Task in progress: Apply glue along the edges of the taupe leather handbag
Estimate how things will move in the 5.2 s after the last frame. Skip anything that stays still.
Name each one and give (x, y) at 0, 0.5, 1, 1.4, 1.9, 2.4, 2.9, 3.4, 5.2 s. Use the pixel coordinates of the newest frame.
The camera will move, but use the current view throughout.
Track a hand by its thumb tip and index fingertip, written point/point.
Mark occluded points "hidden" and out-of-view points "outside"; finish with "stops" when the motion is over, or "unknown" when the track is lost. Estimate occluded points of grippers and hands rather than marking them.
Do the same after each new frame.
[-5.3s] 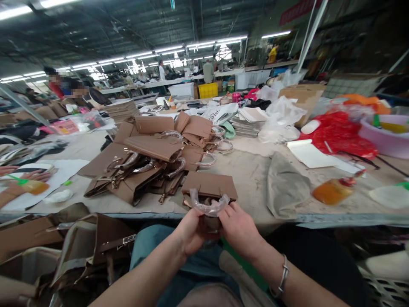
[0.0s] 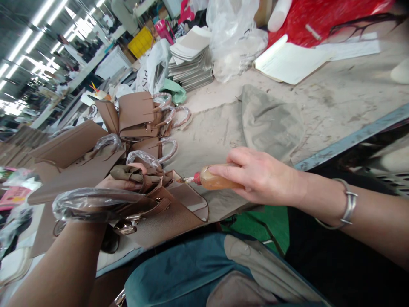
taupe leather handbag: (160, 207) (160, 207) (159, 207) (159, 207) (158, 209) (158, 208) (156, 212) (157, 223) (164, 206)
amber glue squeeze bottle: (222, 177) (225, 178) (227, 182) (225, 180) (230, 187) (226, 184) (229, 192) (225, 189) (221, 188)
left hand: (140, 185)/(142, 179) (142, 185)/(141, 179) (140, 186)/(143, 178) (142, 187)/(144, 179) (142, 189)/(143, 180) (142, 191)/(144, 181) (142, 207)/(147, 194) (152, 233)/(156, 220) (153, 200)/(154, 185)
right hand: (233, 178)/(210, 171) (236, 180)/(213, 174) (239, 183)/(216, 177) (236, 182)/(213, 174) (238, 188)/(217, 181) (236, 186)/(215, 177) (236, 196)/(218, 186) (232, 193)/(216, 183) (227, 191)/(212, 180)

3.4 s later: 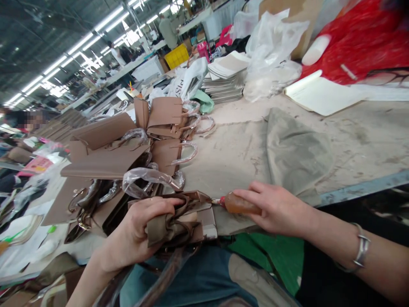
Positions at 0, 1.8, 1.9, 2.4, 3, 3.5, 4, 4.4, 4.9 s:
taupe leather handbag: (177, 220) (181, 205) (181, 205) (182, 210) (182, 228) (181, 228) (180, 231) (182, 230) (181, 235)
amber glue squeeze bottle: (242, 203) (238, 200) (239, 198) (241, 197) (242, 200) (244, 206) (246, 213) (245, 204) (248, 213)
left hand: (170, 228)/(177, 217) (172, 197)/(175, 183) (171, 197)/(174, 185) (167, 220)/(176, 206) (170, 247)/(179, 231) (168, 244)/(177, 230) (173, 247)/(179, 235) (175, 252)/(179, 238) (173, 260)/(180, 246)
right hand: (249, 208)/(233, 195) (244, 206)/(230, 190) (244, 204)/(229, 188) (245, 205)/(233, 189) (246, 207)/(236, 190) (248, 212)/(237, 197) (250, 218)/(237, 202) (249, 213)/(238, 196) (252, 219)/(240, 206)

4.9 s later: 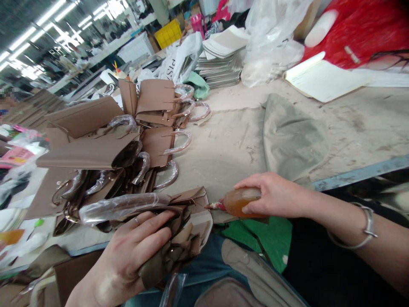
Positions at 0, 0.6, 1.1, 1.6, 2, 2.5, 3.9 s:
taupe leather handbag: (173, 226) (173, 227) (173, 225) (171, 224) (169, 235) (167, 240) (168, 232)
amber glue squeeze bottle: (242, 202) (243, 201) (240, 193) (248, 201) (246, 212) (246, 207) (246, 199)
left hand: (165, 251)/(172, 237) (163, 250)/(171, 237) (163, 248)/(171, 235) (162, 248)/(169, 230) (159, 283)/(173, 257) outside/(170, 270) (141, 300)/(171, 263)
right hand: (246, 207)/(234, 195) (246, 205)/(232, 190) (245, 200)/(231, 184) (252, 209)/(236, 193) (255, 215)/(235, 203) (255, 213)/(235, 200) (253, 205)/(233, 191)

